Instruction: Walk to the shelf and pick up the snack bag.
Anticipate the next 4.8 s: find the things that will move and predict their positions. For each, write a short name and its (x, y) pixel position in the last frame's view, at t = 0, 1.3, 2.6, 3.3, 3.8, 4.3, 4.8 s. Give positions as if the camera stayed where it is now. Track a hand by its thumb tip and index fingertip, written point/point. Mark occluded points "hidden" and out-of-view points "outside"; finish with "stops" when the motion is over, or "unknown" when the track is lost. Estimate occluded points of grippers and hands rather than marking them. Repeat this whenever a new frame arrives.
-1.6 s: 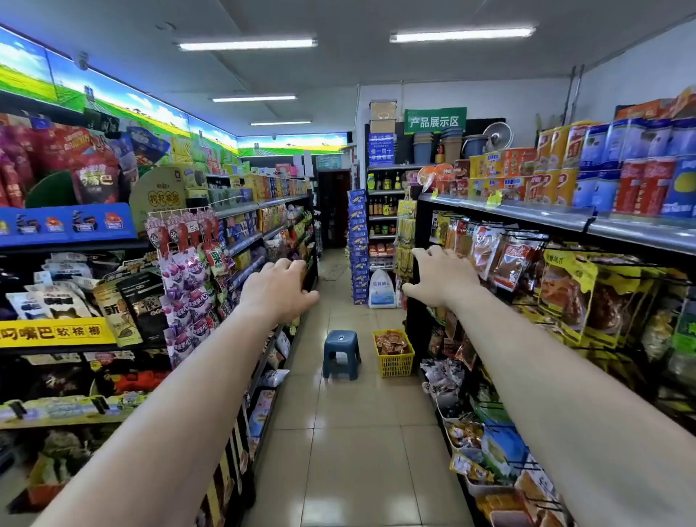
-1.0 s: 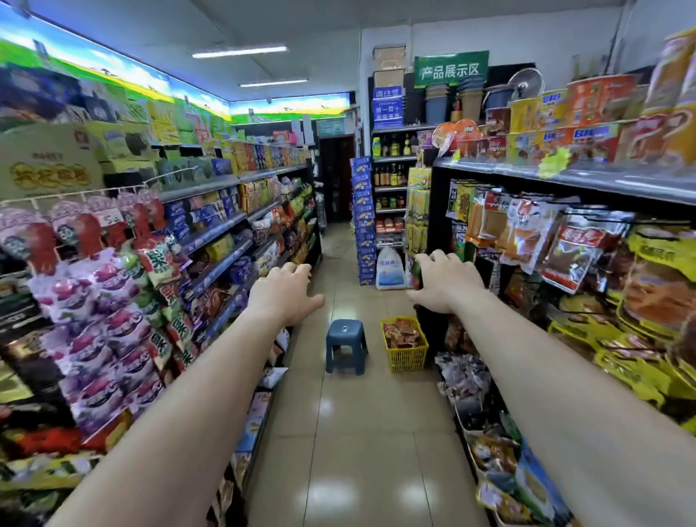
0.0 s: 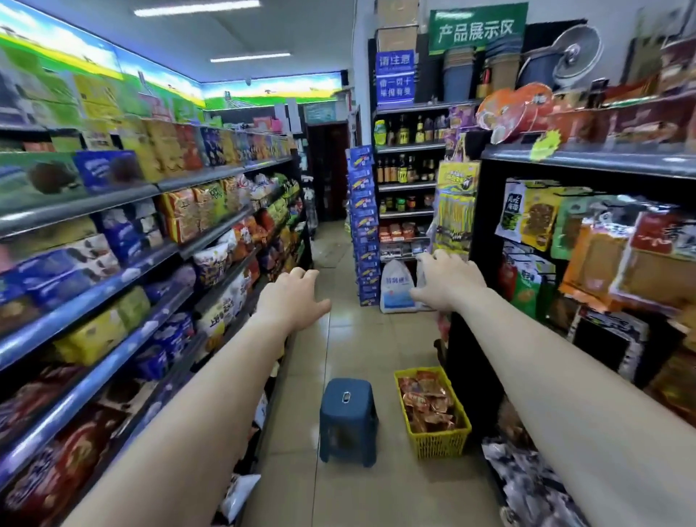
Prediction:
left hand: (328, 297)/(315, 270) (329, 215)/(323, 207) (343, 192)/(343, 187) (396, 189)/(399, 184) (407, 193)/(414, 189) (405, 213)/(416, 211) (405, 235)/(418, 235)
right hand: (407, 290)/(420, 263) (359, 215)/(363, 205) (362, 191)/(368, 184) (406, 189)/(415, 183) (410, 193)/(421, 187) (399, 215)/(408, 213) (394, 240)/(403, 241)

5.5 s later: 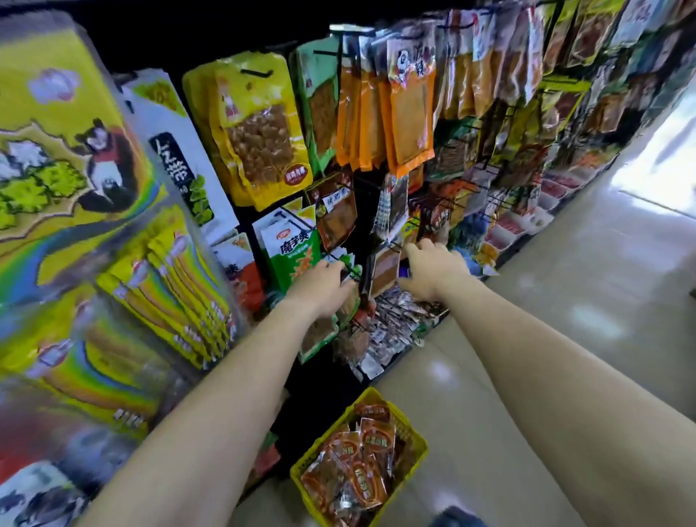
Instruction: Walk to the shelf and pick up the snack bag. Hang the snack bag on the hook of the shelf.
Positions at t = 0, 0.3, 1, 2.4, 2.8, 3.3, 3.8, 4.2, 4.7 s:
orange snack bag: hidden hidden hidden (327, 475) (330, 480) (349, 470) (343, 467) (348, 456) (357, 449)
orange snack bag: hidden hidden (392, 403) (376, 442) (378, 439) (387, 436) (375, 433) (384, 433) (382, 433)
left hand: (353, 281)/(341, 263) (363, 275)/(350, 262) (355, 380)/(342, 380) (356, 463)/(339, 451) (366, 481)/(356, 462) (343, 476)/(331, 470) (326, 461)/(323, 459) (340, 447)/(341, 445) (349, 434)/(354, 434)
right hand: (399, 278)/(408, 248) (397, 257)/(400, 230) (376, 361)/(374, 353) (374, 435)/(372, 420) (372, 425)/(367, 419) (379, 428)/(371, 421) (365, 423)/(359, 420) (374, 429)/(373, 426) (364, 423)/(357, 414)

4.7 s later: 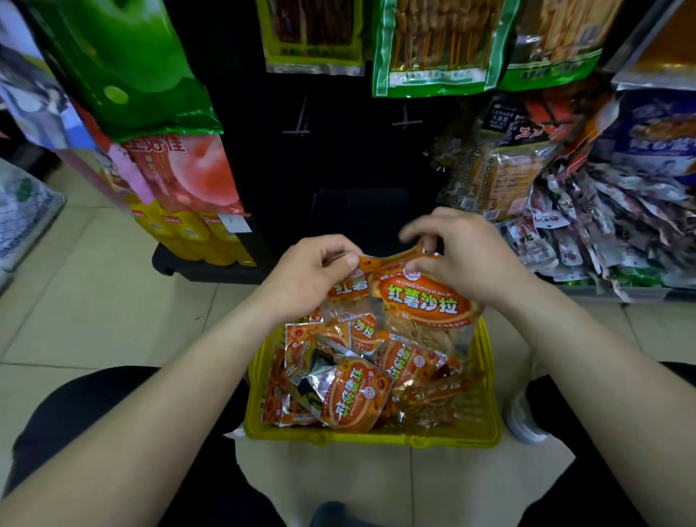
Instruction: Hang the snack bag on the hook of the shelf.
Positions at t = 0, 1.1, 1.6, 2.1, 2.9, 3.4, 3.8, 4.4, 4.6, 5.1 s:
orange snack bag: (350, 293) (370, 283) (381, 276) (365, 270) hidden hidden hidden hidden (335, 180) (333, 171)
orange snack bag: (425, 310) (377, 291) (386, 273) (366, 267) (358, 277) (341, 272) (352, 233) (343, 187) (333, 181) (327, 170)
left hand: (357, 256)/(365, 264) (353, 247)/(356, 246) (351, 250)/(357, 239) (343, 242)/(356, 231) (350, 248)/(361, 238) (329, 248)/(332, 227) (313, 278)/(312, 266) (339, 228)/(337, 219) (342, 222)/(338, 207) (342, 209)/(334, 184)
right hand: (404, 269)/(402, 238) (390, 265)/(395, 250) (395, 229)/(402, 237) (389, 241)/(393, 241) (372, 263)/(374, 260) (361, 251)/(362, 248) (362, 208)/(363, 203) (350, 177)/(350, 172) (337, 164)/(337, 161) (337, 160)/(337, 137)

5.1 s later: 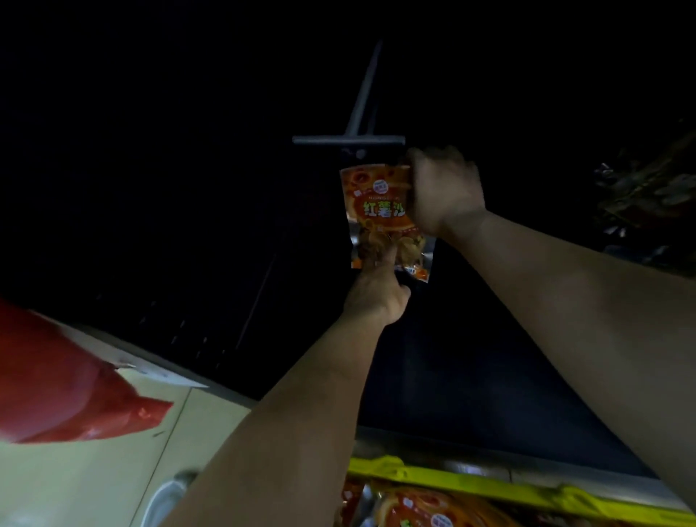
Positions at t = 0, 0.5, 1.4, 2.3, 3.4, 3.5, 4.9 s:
orange snack bag: (398, 223) (396, 207) (396, 207) hidden hidden hidden hidden
orange snack bag: (430, 511) (430, 511) (430, 511) outside outside outside outside
left hand: (403, 285)/(391, 239) (397, 310)/(387, 264) outside outside unknown
right hand: (405, 201)/(407, 161) (476, 298)/(481, 259) outside outside unknown

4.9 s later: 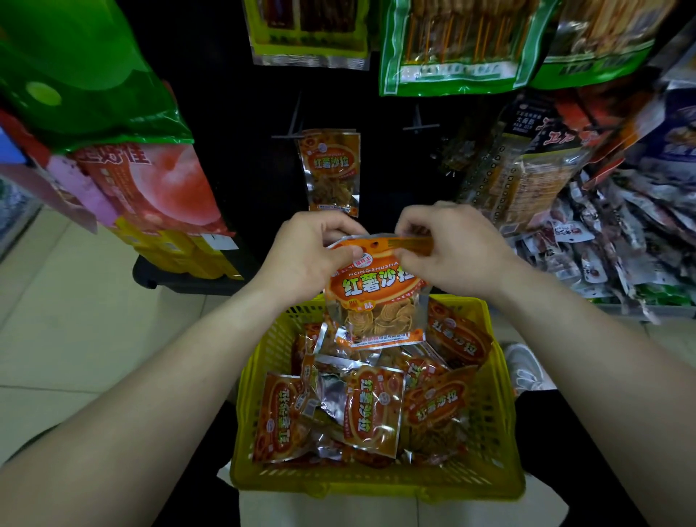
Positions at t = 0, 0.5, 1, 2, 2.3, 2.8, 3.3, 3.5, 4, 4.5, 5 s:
orange snack bag: (372, 285) hidden hidden hidden (328, 181) (328, 181) hidden hidden hidden hidden hidden
orange snack bag: (376, 292) (370, 296) (374, 235) (330, 193) stops
orange snack bag: (355, 337) (355, 337) (355, 337) (355, 337) (355, 337) (355, 337) (355, 337) (355, 337) (352, 334) (366, 330) (332, 346)
left hand: (366, 248)/(369, 237) (360, 250)/(359, 245) (324, 242)/(317, 231) (348, 235)/(334, 204) (343, 227)/(332, 195) (336, 238)/(329, 210) (335, 317)/(331, 298) (337, 354)/(332, 340) (334, 341)/(331, 334) (332, 309)/(333, 297) (318, 320)/(314, 324)
right hand: (397, 251)/(402, 243) (383, 261)/(393, 263) (393, 198)/(394, 194) (335, 168)/(335, 158) (369, 178)/(380, 154) (385, 237)/(389, 220) (411, 306)/(409, 292) (395, 343)/(402, 334) (376, 326)/(383, 327) (379, 328)/(385, 326) (449, 358)/(446, 349)

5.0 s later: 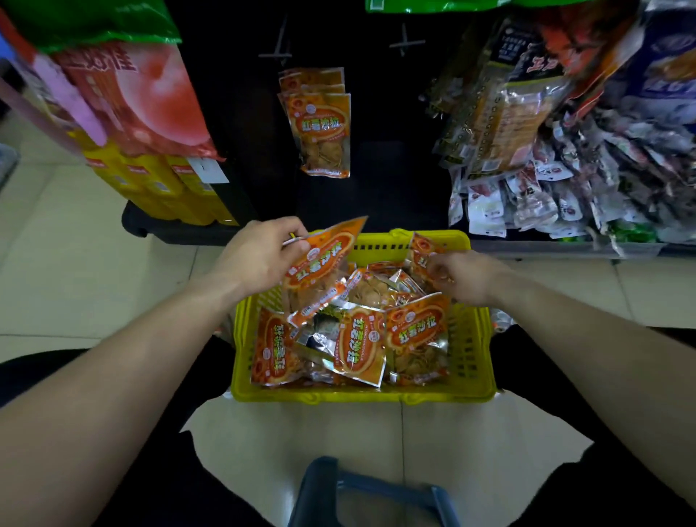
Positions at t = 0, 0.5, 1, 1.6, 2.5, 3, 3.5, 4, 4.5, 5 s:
orange snack bag: (323, 271) (327, 266) (327, 253) (320, 211) (346, 204) (357, 207) (353, 207) hidden hidden hidden
orange snack bag: (416, 340) (416, 337) (393, 316) (378, 220) (364, 202) (358, 204) (354, 204) (346, 212) (370, 213) (350, 162)
left hand: (309, 240)/(305, 244) (312, 233)/(307, 238) (315, 224)/(310, 230) (304, 159)/(301, 174) (323, 148)/(316, 138) (305, 140)/(320, 137) (298, 141)/(317, 137) (327, 161)/(341, 165) (321, 188)/(317, 175) (294, 211)/(293, 208)
right hand: (432, 281)/(430, 275) (420, 294)/(423, 296) (404, 291)/(400, 294) (395, 164)/(396, 158) (375, 132)/(391, 139) (381, 133)/(390, 144) (376, 135)/(389, 148) (354, 191)/(366, 190) (369, 180)/(374, 175) (349, 128)/(351, 119)

